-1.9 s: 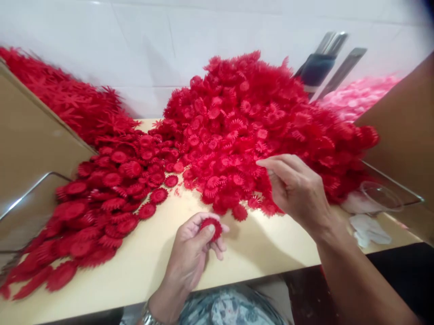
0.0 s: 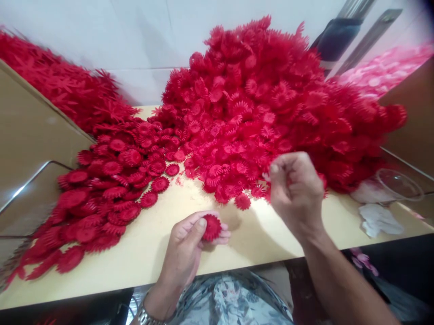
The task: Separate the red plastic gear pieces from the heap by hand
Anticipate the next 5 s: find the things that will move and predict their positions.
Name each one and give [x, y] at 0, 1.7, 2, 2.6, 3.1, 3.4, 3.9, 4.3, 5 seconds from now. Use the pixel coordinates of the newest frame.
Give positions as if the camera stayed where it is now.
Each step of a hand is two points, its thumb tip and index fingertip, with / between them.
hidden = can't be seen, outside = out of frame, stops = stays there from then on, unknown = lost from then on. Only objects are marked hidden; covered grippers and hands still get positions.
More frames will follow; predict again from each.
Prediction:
stack of red gear pieces: [211, 227] [212, 216] [215, 206] [219, 219] [208, 219] [208, 219] [219, 219] [220, 226] [207, 226]
left hand: [215, 216]/[221, 213] [221, 215]/[222, 209] [209, 199]/[224, 197] [220, 214]/[231, 216] [210, 215]/[216, 215] [206, 213]/[216, 214] [225, 223]/[233, 218] [223, 226]/[232, 222] [212, 218]/[215, 224]
right hand: [268, 166]/[266, 173] [273, 138]/[258, 138] [249, 157]/[245, 152] [222, 207]/[218, 217] [267, 147]/[249, 150] [270, 120]/[263, 124] [223, 219]/[219, 222] [225, 215]/[218, 223] [281, 112]/[269, 111]

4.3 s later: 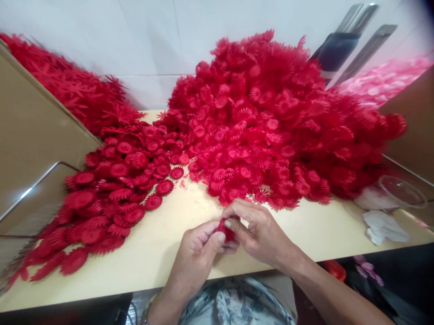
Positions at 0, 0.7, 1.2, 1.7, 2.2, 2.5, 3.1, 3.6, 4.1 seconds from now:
stack of red gear pieces: [226, 230] [213, 230] [213, 242] [222, 231] [211, 226] [210, 227] [224, 236] [213, 226] [218, 215]
left hand: [229, 230]/[238, 227] [219, 222]/[221, 227] [217, 217]/[215, 238] [226, 235]/[225, 249] [213, 224]/[218, 232] [215, 219]/[213, 236] [223, 226]/[222, 249] [221, 219]/[221, 218] [225, 207]/[223, 220]
right hand: [231, 220]/[224, 227] [286, 119]/[274, 118] [217, 232]/[220, 227] [236, 210]/[238, 223] [272, 137]/[263, 136] [243, 204]/[231, 202] [228, 225]/[230, 235] [283, 134]/[275, 142] [245, 197]/[233, 195]

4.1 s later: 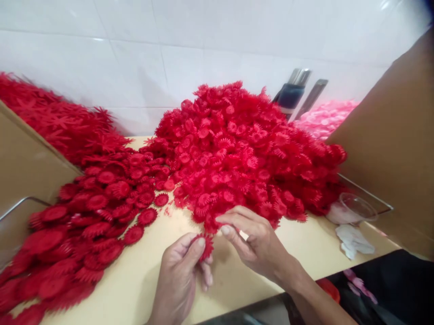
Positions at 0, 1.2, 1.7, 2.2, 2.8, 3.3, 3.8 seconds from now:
stack of red gear pieces: [203, 246] [206, 274] [205, 261] [203, 248] [208, 254] [216, 261] [217, 266]
left hand: [208, 237]/[208, 251] [208, 267]/[202, 296] unknown
right hand: [227, 226]/[216, 223] [227, 238]/[225, 248] [257, 161]/[252, 164] [231, 164]/[226, 168] [238, 216]/[228, 216] [222, 255]/[222, 261] [230, 243]/[234, 245]

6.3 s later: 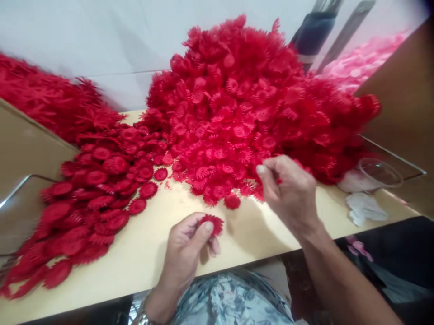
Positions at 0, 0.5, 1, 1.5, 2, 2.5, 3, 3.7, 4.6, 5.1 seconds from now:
stack of red gear pieces: [212, 226] [210, 224] [208, 228] [210, 233] [208, 227] [224, 214] [216, 226] [250, 201] [247, 204] [238, 216]
left hand: [211, 220]/[212, 228] [211, 218]/[215, 226] [213, 221]/[206, 243] [209, 226]/[212, 237] [210, 225]/[209, 229] [184, 216]/[183, 223] [217, 228]/[216, 231] [188, 223]/[185, 225] [209, 165]/[215, 162] [231, 210]/[233, 217]
right hand: [262, 169]/[261, 175] [213, 222]/[219, 221] [212, 236]/[217, 234] [218, 226]/[217, 238] [219, 223]/[213, 234] [228, 217]/[222, 222] [223, 221]/[219, 226] [247, 204]/[244, 211] [253, 203]/[256, 202] [238, 217]/[237, 197]

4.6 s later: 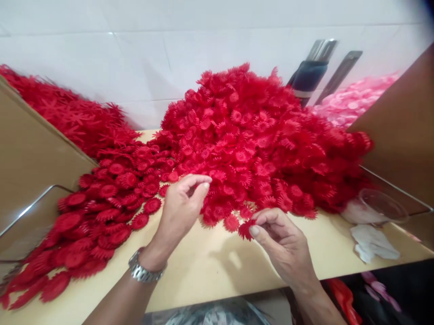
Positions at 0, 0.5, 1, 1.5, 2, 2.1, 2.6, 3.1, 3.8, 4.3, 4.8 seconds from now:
stack of red gear pieces: [248, 229] [238, 241] [237, 241] [232, 245] [222, 245] [216, 244] [226, 240] [228, 234] hidden hidden hidden
left hand: [213, 188]/[219, 186] [231, 234]/[232, 242] [227, 239]/[230, 235] [232, 243]/[230, 245] [215, 232]/[215, 239] [216, 230]/[217, 237] [220, 235]/[221, 239] [222, 241]/[225, 234] [196, 191]/[199, 198] [208, 182]/[214, 190] [184, 244]/[197, 237]
right hand: [253, 228]/[257, 228] [238, 242]/[238, 221] [243, 235]/[243, 251] [237, 241]/[234, 236] [266, 210]/[262, 211] [264, 195]/[258, 195] [227, 238]/[227, 241] [231, 231]/[236, 247] [254, 190]/[254, 197] [257, 191]/[250, 182] [226, 229]/[216, 220]

